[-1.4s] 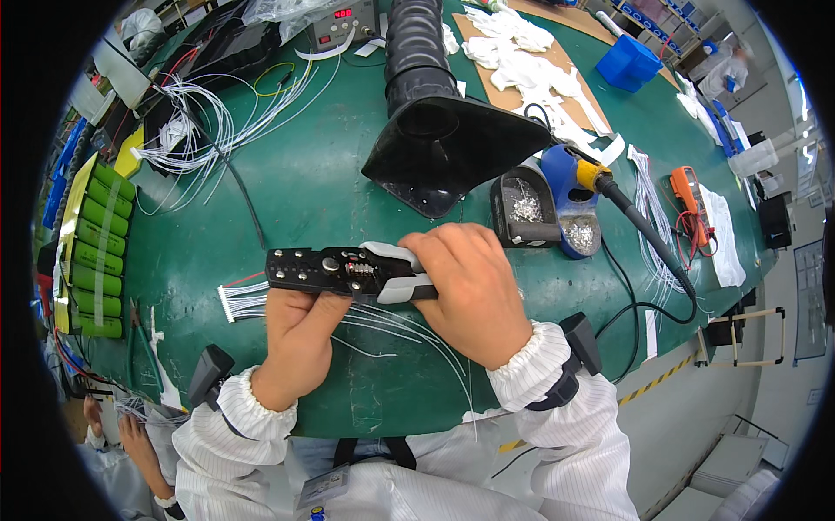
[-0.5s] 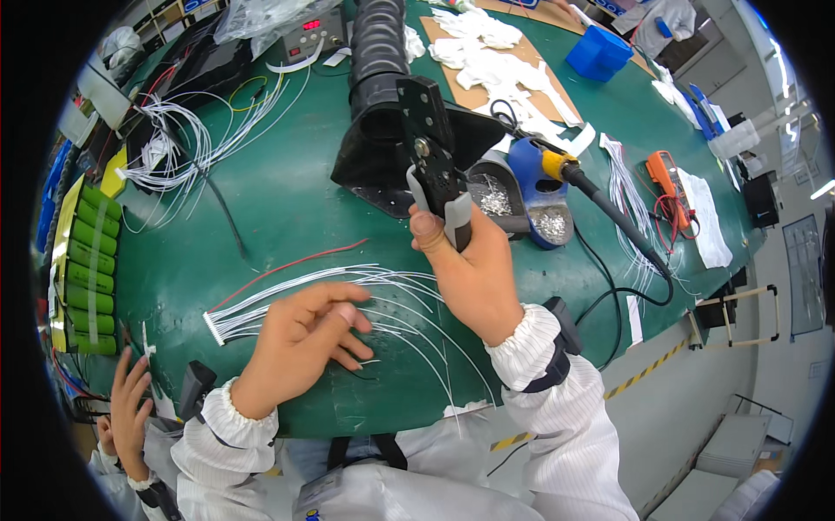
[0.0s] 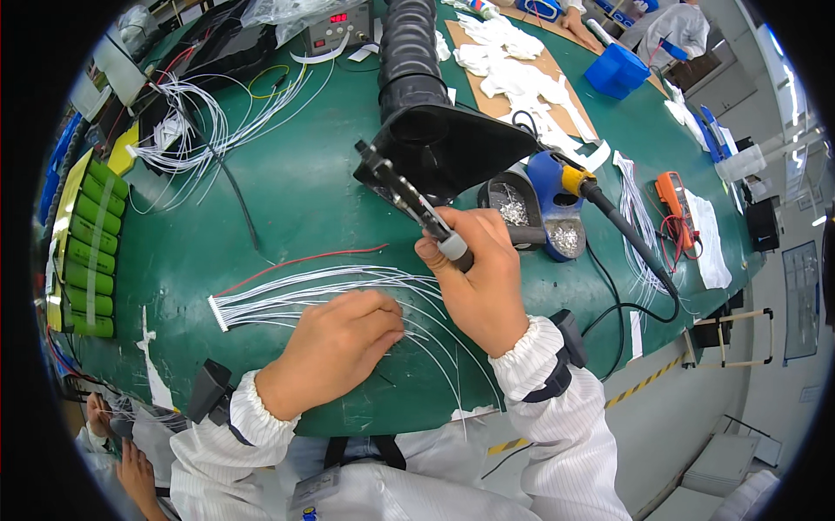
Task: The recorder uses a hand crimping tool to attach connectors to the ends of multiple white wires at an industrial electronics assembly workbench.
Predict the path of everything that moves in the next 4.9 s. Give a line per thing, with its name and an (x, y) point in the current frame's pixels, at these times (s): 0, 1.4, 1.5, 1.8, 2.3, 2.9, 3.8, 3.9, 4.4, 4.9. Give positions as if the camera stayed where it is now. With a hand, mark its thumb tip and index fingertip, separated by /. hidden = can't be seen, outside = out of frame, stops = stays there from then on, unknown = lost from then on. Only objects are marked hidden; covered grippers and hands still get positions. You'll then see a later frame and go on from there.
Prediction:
black wire stripper with gray handles: (421, 208) (355, 280) (356, 280) (352, 279) (352, 277) (385, 230) (364, 275) (361, 278) (355, 281) (352, 280)
white wire harness with one red wire: (333, 284) (341, 322) (345, 322) (346, 321) (347, 318) (350, 294) (346, 316) (347, 321) stops
left hand: (394, 337)/(397, 328) (338, 297)/(337, 274) (339, 295)/(338, 274) (335, 283)/(338, 274) (338, 281)/(344, 276) (318, 277)/(335, 285) (339, 295)/(344, 288) (337, 302)/(341, 287) (338, 311)/(336, 286) (323, 308)/(329, 290)
right hand: (420, 246)/(435, 218) (428, 287)/(396, 221) (429, 287)/(396, 221) (421, 289)/(398, 223) (424, 285)/(398, 233) (380, 293)/(394, 262) (425, 293)/(401, 231) (424, 292)/(400, 228) (421, 289)/(399, 227) (420, 284)/(400, 225)

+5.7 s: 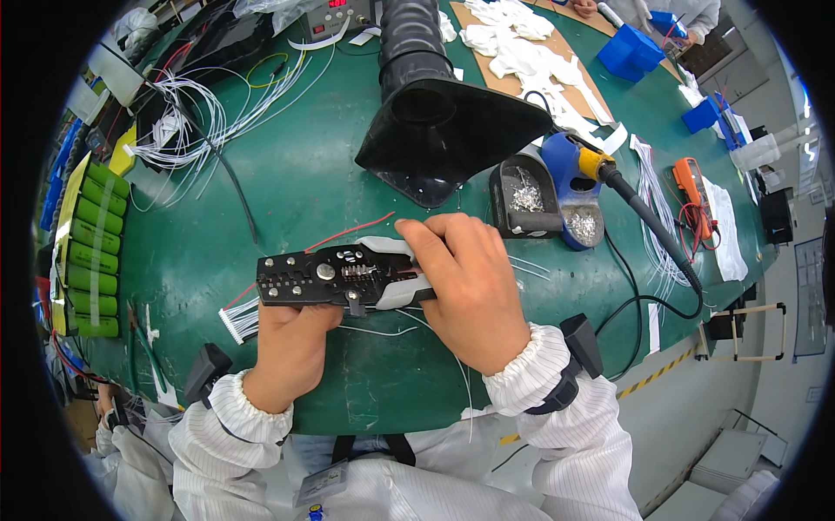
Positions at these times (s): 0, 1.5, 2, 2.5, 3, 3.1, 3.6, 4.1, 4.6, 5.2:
black wire stripper with gray handles: (356, 274) (516, 163) (494, 164) (477, 168) (404, 244) (406, 244) (382, 262) stops
white wire harness with one red wire: (350, 319) (365, 273) (364, 275) (360, 264) (368, 314) (366, 315) stops
left hand: (324, 292)/(328, 277) (385, 319)/(392, 329) (395, 321)/(401, 304) (436, 319)/(445, 309) (379, 269)/(386, 256) (376, 271)/(383, 257) (364, 290)/(355, 263) (359, 287)/(357, 259) (352, 290)/(350, 261) (352, 290)/(353, 262)
right hand: (436, 275)/(408, 228) (480, 199)/(464, 211) (469, 198)/(459, 228) (463, 203)/(453, 226) (446, 271)/(436, 216) (449, 271)/(436, 213) (448, 270)/(431, 197) stops

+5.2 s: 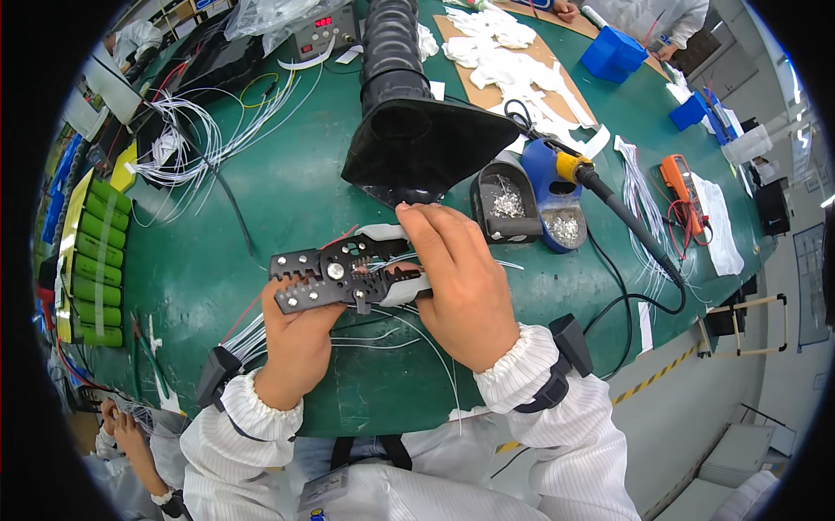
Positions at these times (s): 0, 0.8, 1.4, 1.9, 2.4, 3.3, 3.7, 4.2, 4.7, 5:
black wire stripper with gray handles: (364, 270) (362, 270) (359, 273) (355, 287) (474, 196) (423, 219) (441, 228) (424, 275) (401, 283) (397, 280)
white wire harness with one red wire: (350, 323) (350, 323) (355, 320) (360, 266) (351, 294) (367, 294) (369, 289) (320, 300) (298, 311) (289, 315)
left hand: (341, 297)/(340, 272) (340, 294)/(337, 268) (335, 289)/(348, 287) (325, 297)/(337, 323) (414, 382)/(417, 374) (435, 432)/(454, 424) (441, 334)/(454, 325) (404, 306)/(407, 287) (383, 314)/(383, 284) (363, 302)/(367, 269)
right hand: (429, 283)/(407, 209) (434, 279)/(409, 215) (416, 290)/(413, 254) (389, 315)/(383, 282) (449, 228)/(464, 235) (451, 251)/(462, 215) (465, 261)/(464, 213) (471, 270)/(462, 206) (457, 268)/(457, 208) (455, 273)/(454, 211)

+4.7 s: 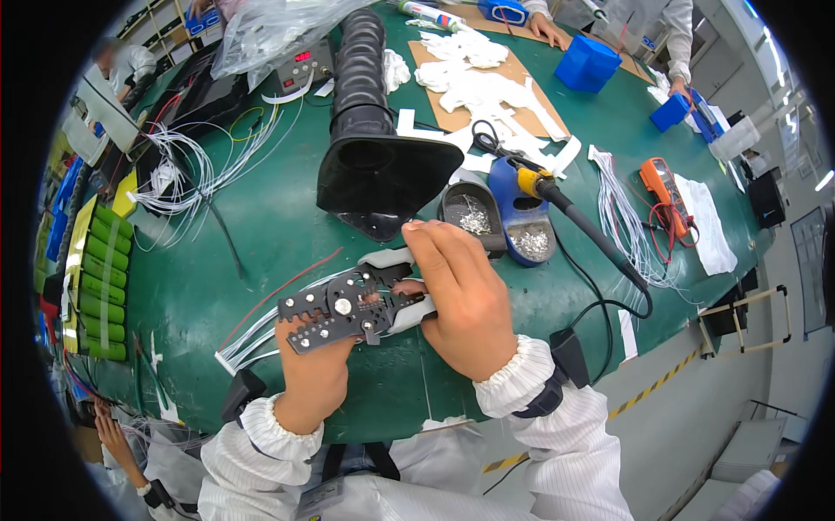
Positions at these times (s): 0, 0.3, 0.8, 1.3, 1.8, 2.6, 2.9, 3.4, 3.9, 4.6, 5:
black wire stripper with gray handles: (369, 301) (365, 298) (364, 296) (362, 293) (361, 290) (360, 291) (360, 294) (360, 295) (353, 307) (488, 187) (489, 186)
white wire harness with one red wire: (280, 327) (273, 331) (269, 331) (272, 329) (275, 330) (272, 331) (272, 331) (272, 330) (331, 285) (337, 312) (347, 305)
left hand: (358, 330)/(356, 302) (340, 320)/(342, 289) (332, 318)/(345, 300) (334, 313)/(331, 289) (334, 307)/(335, 288) (335, 308)/(336, 291) (339, 316)/(332, 289) (347, 312)/(343, 288) (351, 322)/(351, 341) (416, 461)/(417, 388) (353, 357)/(348, 313)
right hand: (423, 286)/(414, 230) (423, 291)/(412, 233) (427, 292)/(412, 232) (429, 298)/(413, 231) (433, 297)/(408, 233) (430, 296)/(408, 234) (424, 297)/(412, 236) (422, 297)/(411, 244) (403, 326)/(398, 289) (451, 228)/(442, 245) (456, 223)/(447, 247)

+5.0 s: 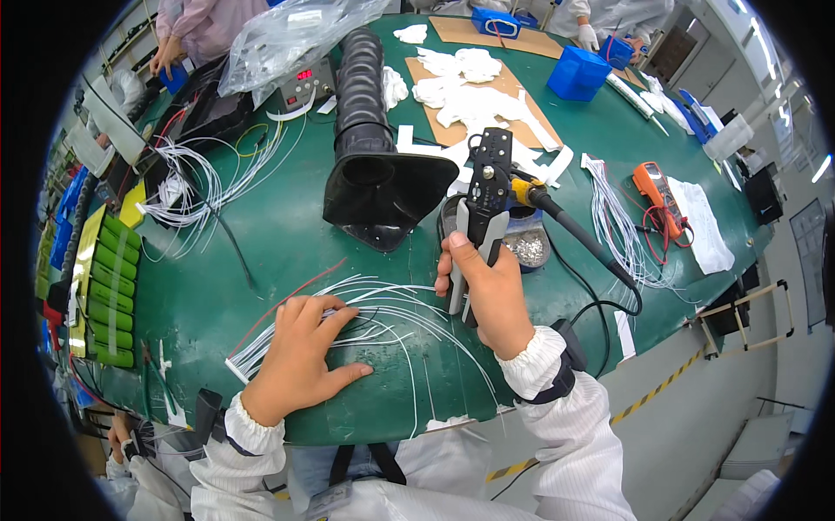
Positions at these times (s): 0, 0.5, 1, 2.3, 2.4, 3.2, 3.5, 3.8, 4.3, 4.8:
black wire stripper with gray handles: (487, 198) (413, 253) (402, 253) (416, 250) (417, 252) (383, 289) stops
white wire harness with one red wire: (355, 311) (339, 318) (341, 318) (348, 328) (356, 328) (363, 342) stops
left hand: (360, 362)/(356, 319) (362, 356)/(362, 329) (364, 368)/(365, 351) (370, 274)/(380, 271) (372, 278)/(380, 274) (371, 309)/(369, 288) (355, 304)/(356, 282) (364, 312)/(352, 279) (368, 311)/(364, 289) (366, 310)/(364, 287)
right hand: (456, 233)/(449, 257) (412, 297)/(430, 276) (410, 293)/(429, 272) (443, 283)/(431, 235) (445, 287)/(432, 235) (434, 287)/(425, 233) (424, 284)/(421, 234) (427, 286)/(421, 235) (435, 288)/(423, 238) (438, 295)/(425, 249)

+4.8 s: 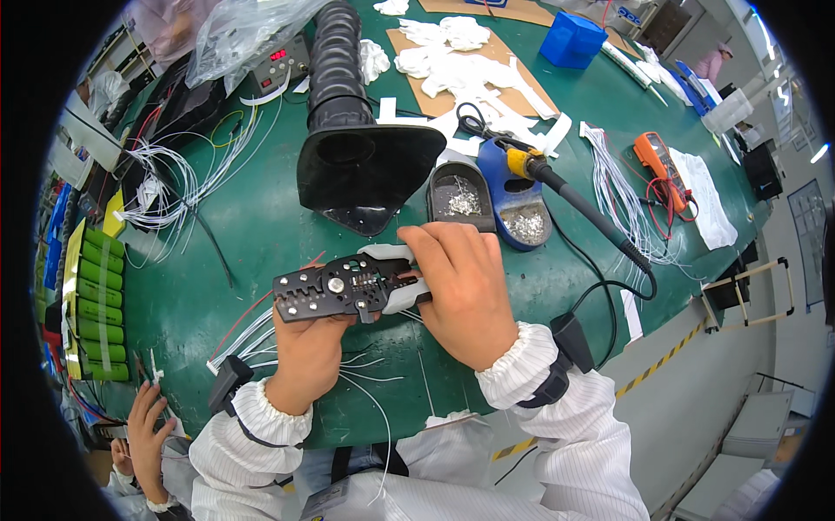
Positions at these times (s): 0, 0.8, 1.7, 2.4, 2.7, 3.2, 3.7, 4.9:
black wire stripper with gray handles: (363, 283) (372, 275) (475, 179) (463, 188) (457, 186) (437, 200) (427, 216) (352, 285)
white wire harness with one red wire: (346, 344) (349, 329) (335, 314) (334, 314) (329, 312) (358, 314) (348, 323) (344, 335)
left hand: (350, 302)/(346, 277) (337, 293)/(338, 323) (383, 353)/(383, 326) (316, 286)/(314, 277) (303, 283)/(307, 271) (350, 276)/(345, 264) (348, 271)/(344, 262) (333, 300)/(338, 279)
right hand: (429, 281)/(410, 231) (378, 310)/(394, 291) (441, 198)/(452, 200) (427, 219)/(448, 217) (426, 217)/(442, 214) (415, 229)/(434, 216) (422, 251)/(428, 216) (413, 298)/(388, 227)

